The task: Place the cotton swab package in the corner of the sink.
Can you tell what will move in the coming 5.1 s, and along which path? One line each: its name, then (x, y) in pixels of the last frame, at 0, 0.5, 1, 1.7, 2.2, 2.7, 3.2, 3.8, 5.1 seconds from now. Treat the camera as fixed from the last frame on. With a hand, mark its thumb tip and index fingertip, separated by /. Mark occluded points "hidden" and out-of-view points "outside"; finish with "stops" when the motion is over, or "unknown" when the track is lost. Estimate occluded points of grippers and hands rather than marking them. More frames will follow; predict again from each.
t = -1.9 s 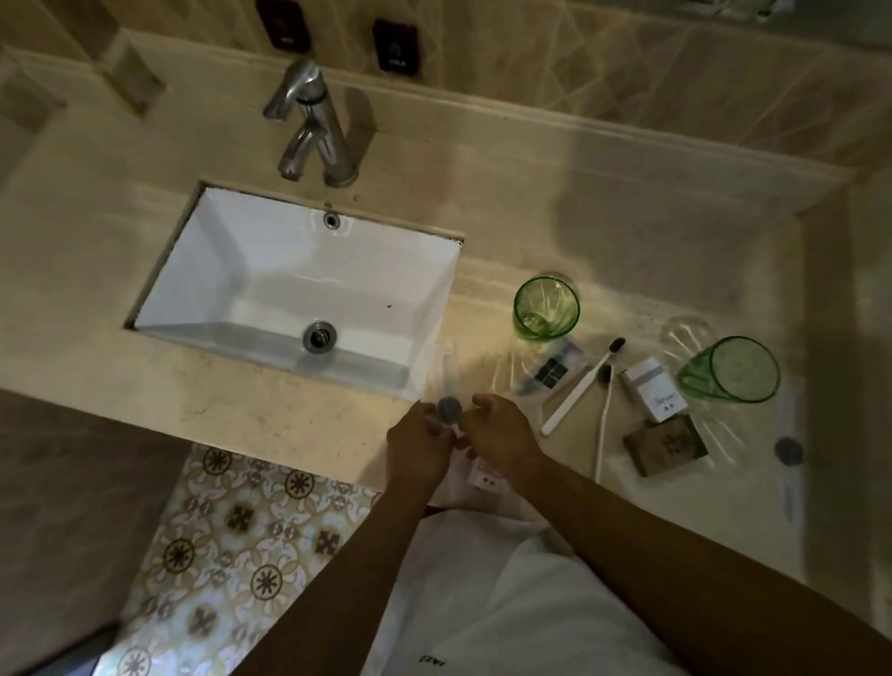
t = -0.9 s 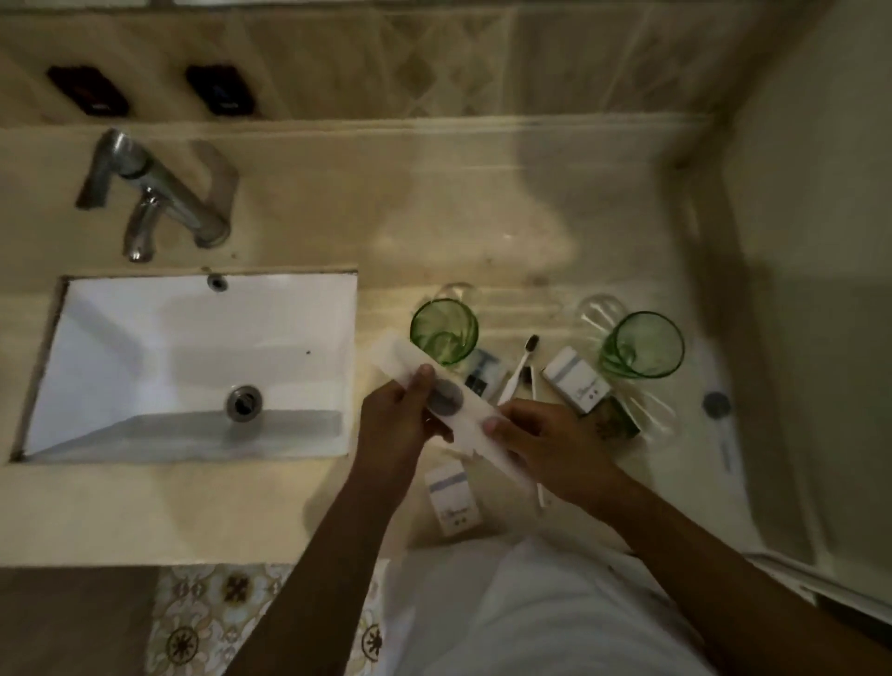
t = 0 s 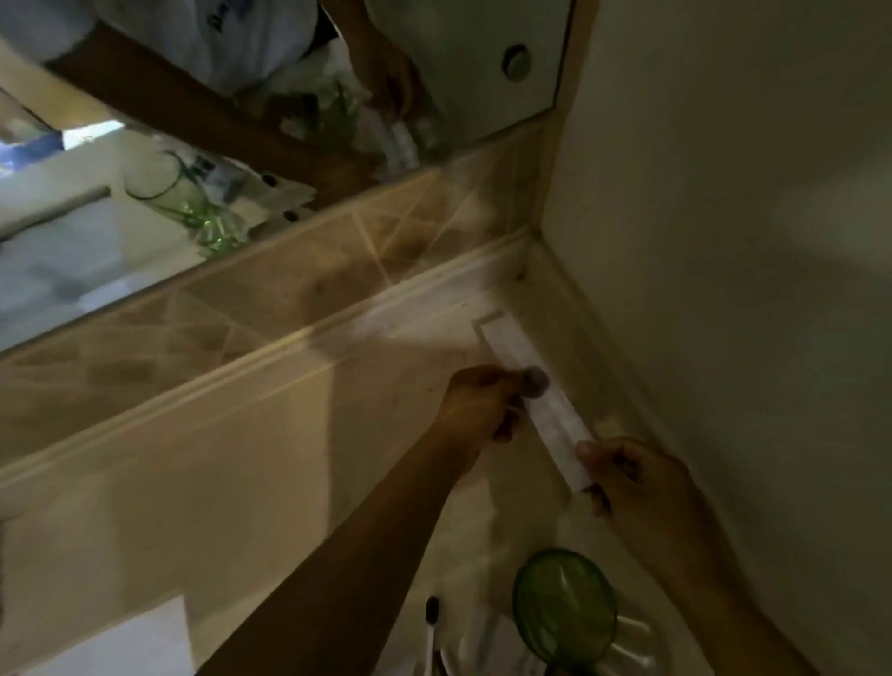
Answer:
long white packet with dark round logo: (544, 399) (534, 380) (549, 353) stops
long white packet with dark round logo: (702, 604) (702, 604) (702, 604) (702, 604) (702, 604) outside outside outside (461, 580)
left hand: (527, 375)/(528, 399) (502, 387)/(499, 367) (519, 372)/(518, 345) (494, 403)/(508, 398) outside outside outside outside (379, 556)/(401, 582)
right hand: (584, 442)/(587, 482) (563, 454)/(562, 432) (551, 430)/(553, 398) (630, 520)/(613, 508) outside/(696, 651) outside outside outside outside

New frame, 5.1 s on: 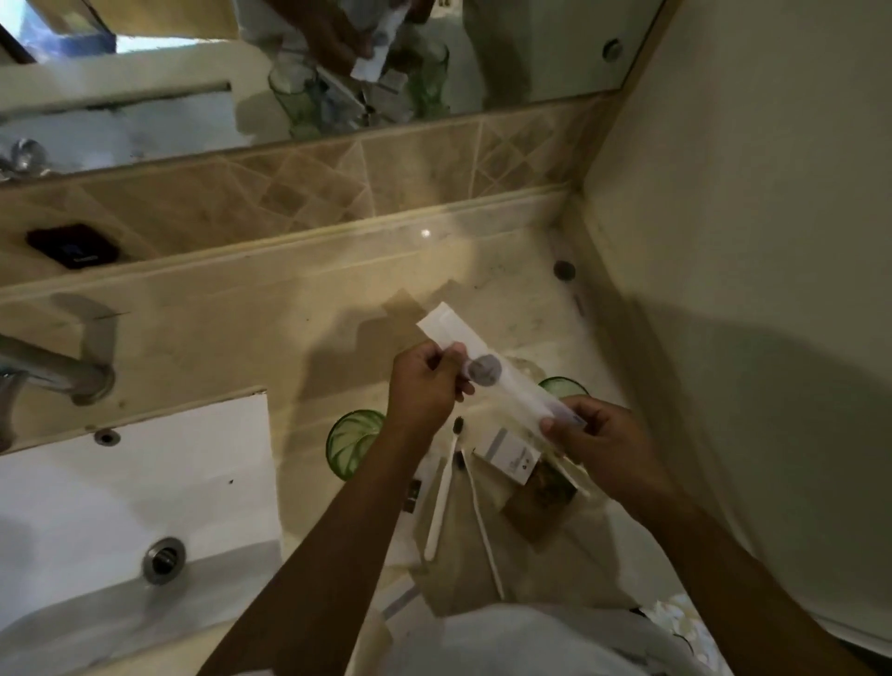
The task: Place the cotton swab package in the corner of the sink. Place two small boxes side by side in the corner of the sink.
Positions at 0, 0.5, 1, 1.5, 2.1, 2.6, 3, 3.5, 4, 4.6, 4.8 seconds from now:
long white packet with dark round logo: (499, 382) (537, 302) (537, 297) (531, 294) (530, 286) stops
small white box with gray stripe: (509, 454) (509, 454) (509, 454) (509, 454) (509, 454) (509, 454) (509, 454) (500, 448) (477, 480) (457, 518) (466, 499)
left hand: (459, 341)/(467, 364) (518, 260)/(521, 279) (521, 267)/(515, 266) (524, 302)/(532, 275) (514, 294)/(516, 271) (490, 404)/(506, 404) (475, 479)/(489, 480) (414, 544)/(428, 547) (414, 550)/(417, 544) (439, 545)/(433, 519) (452, 525)/(442, 503)
right hand: (546, 417)/(542, 412) (564, 335)/(570, 317) (572, 330)/(575, 324) (551, 340)/(543, 328) (566, 332)/(554, 320) (593, 433)/(582, 409) (579, 487)/(569, 469) (506, 508)/(498, 464) (487, 523)/(479, 492) (491, 523)/(492, 496) (500, 491)/(495, 470)

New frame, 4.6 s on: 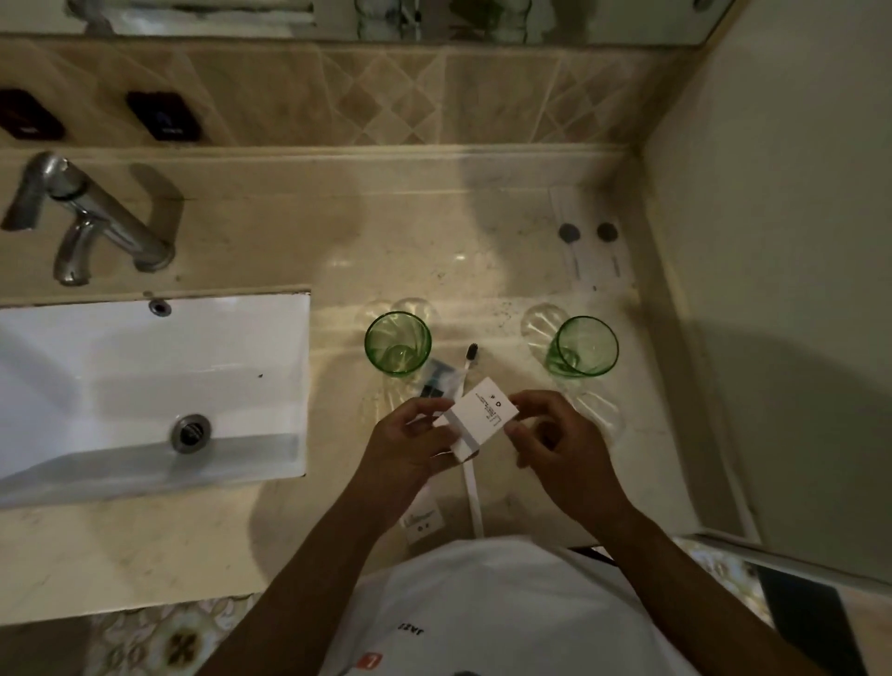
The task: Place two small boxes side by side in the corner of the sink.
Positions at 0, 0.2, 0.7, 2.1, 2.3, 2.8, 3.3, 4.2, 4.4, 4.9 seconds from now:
small white box with gray stripe: (475, 418) (488, 402) (514, 306) (518, 208) stops
small white box with gray stripe: (422, 517) (422, 517) (422, 517) (422, 517) (422, 517) (422, 517) (417, 502) (449, 404) (474, 333) (488, 226)
left hand: (457, 434)/(454, 413) (473, 417)/(465, 400) (502, 287)/(492, 269) (507, 203)/(500, 192) (503, 195)/(491, 188) (412, 324)/(420, 318) (391, 510)/(390, 505) (437, 434)/(426, 394) (465, 358)/(451, 320) (485, 236)/(471, 208)
right hand: (510, 420)/(514, 398) (523, 393)/(521, 373) (538, 299)/(541, 277) (527, 216)/(534, 216) (536, 211)/(547, 205) (483, 320)/(476, 320) (431, 495)/(430, 478) (469, 401)/(474, 375) (499, 347)/(502, 322) (506, 229)/(505, 222)

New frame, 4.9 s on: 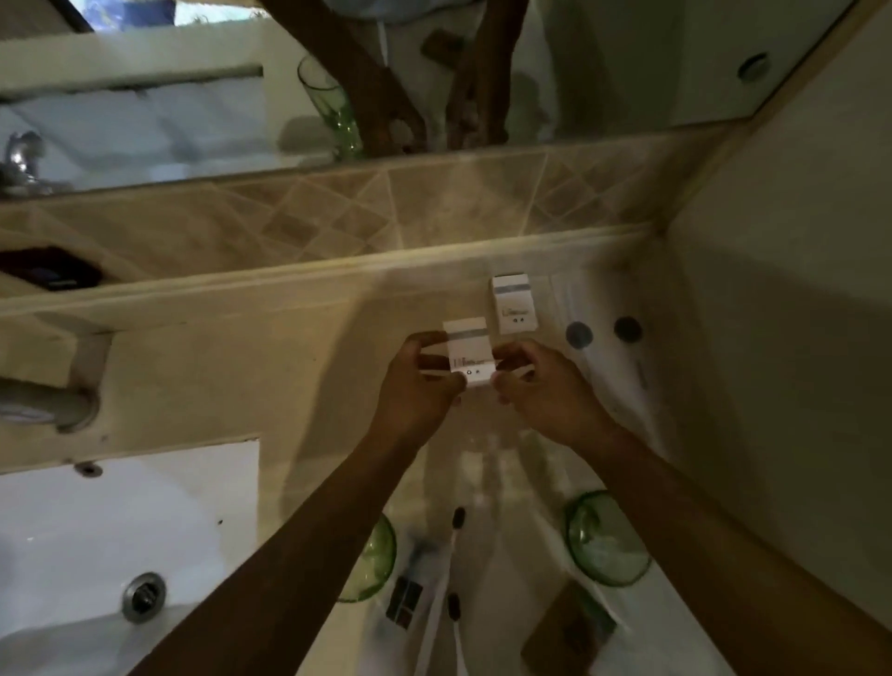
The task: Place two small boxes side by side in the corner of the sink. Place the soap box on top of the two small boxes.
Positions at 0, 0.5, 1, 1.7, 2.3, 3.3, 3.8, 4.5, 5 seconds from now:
small white box with gray stripe: (471, 351) (473, 318) (480, 304) (478, 302) (478, 318) stops
brown soap box: (569, 631) (569, 631) (569, 631) (569, 631) (569, 631) (569, 631) (563, 640) (517, 652) (493, 529)
left hand: (466, 376)/(447, 337) (470, 351)/(451, 310) (471, 343)/(472, 307) (473, 344)/(468, 287) (447, 530)/(461, 530) outside (518, 664)/(515, 647) (459, 673)/(466, 630) (460, 585)/(451, 510)
right hand: (492, 368)/(491, 353) (504, 342)/(504, 323) (516, 332)/(507, 297) (511, 339)/(520, 281) (504, 486)/(491, 474) outside (585, 660)/(601, 608) (564, 648)/(555, 651) (544, 529)/(549, 537)

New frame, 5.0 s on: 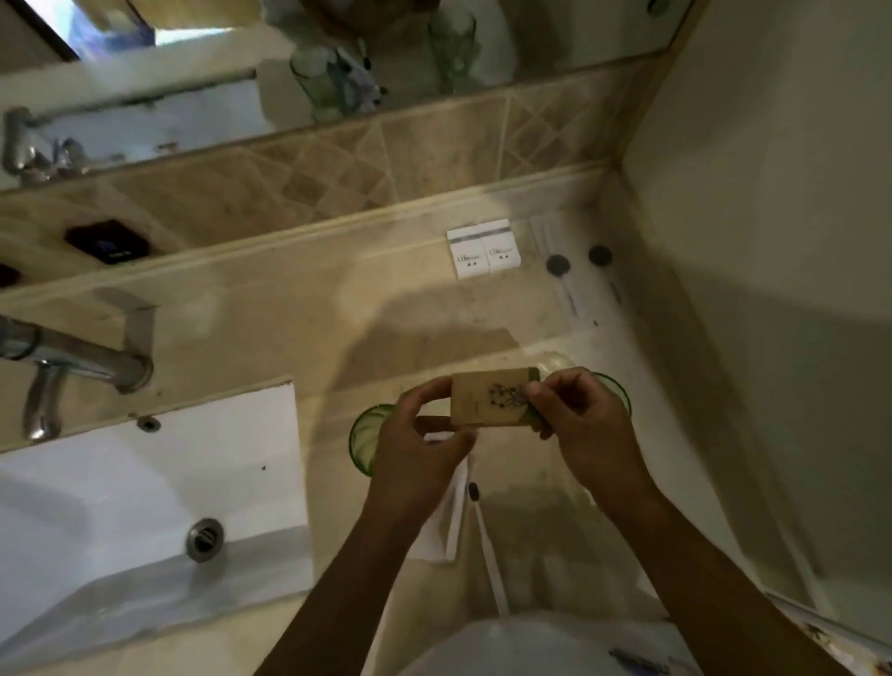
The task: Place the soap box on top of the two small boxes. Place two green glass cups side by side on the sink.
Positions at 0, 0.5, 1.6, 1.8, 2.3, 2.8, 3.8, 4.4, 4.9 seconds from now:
brown soap box: (495, 397) (489, 279) (480, 234) stops
green glass cup: (374, 439) (374, 439) (374, 439) (374, 439) (374, 439) (387, 435) (394, 321) (402, 271) (401, 263)
left hand: (472, 437)/(459, 379) (464, 304)/(458, 270) (464, 258)/(448, 230) (454, 277)/(447, 255) (334, 431)/(339, 424) (350, 486)/(348, 448) (380, 349)/(366, 322) (391, 301)/(377, 273) (378, 308)/(368, 278)
right hand: (534, 385)/(540, 394) (515, 281)/(520, 256) (520, 247)/(524, 223) (532, 269)/(530, 249) (447, 417)/(436, 404) (407, 447)/(412, 415) (406, 329)/(410, 310) (421, 281)/(412, 262) (420, 297)/(422, 272)

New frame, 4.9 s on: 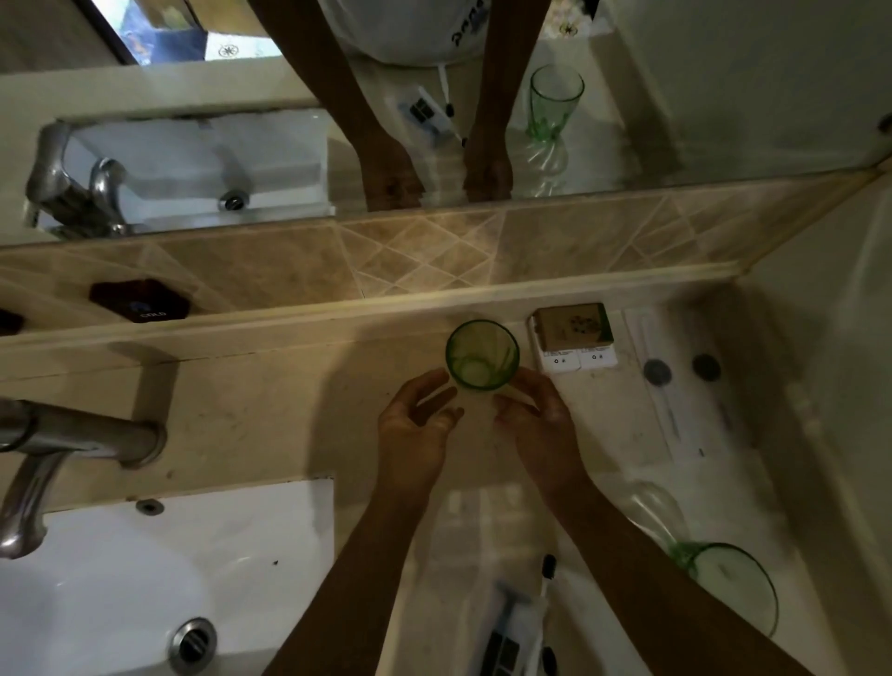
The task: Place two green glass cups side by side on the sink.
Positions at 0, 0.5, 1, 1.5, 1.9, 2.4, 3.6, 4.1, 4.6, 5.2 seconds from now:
green glass cup: (482, 357) (460, 352) (425, 346) (418, 340) stops
razor in translucent packet: (500, 650) (500, 650) (500, 650) (500, 650) (500, 650) (499, 659) (498, 619) (515, 478) (512, 411) (510, 417)
left hand: (453, 413)/(444, 374) (437, 407)/(429, 367) (409, 404)/(394, 359) (405, 401)/(388, 356) (417, 464)/(417, 448) (493, 662)/(484, 635) (489, 612)/(498, 601) (501, 440)/(512, 443) (506, 384)/(484, 371) (498, 433)/(494, 407)
right hand: (503, 402)/(507, 372) (478, 401)/(486, 366) (447, 400)/(452, 360) (441, 391)/(447, 353) (491, 437)/(487, 414) (524, 662)/outside (503, 652)/(508, 656) (527, 493)/(523, 508) (514, 415)/(519, 411) (518, 433)/(522, 402)

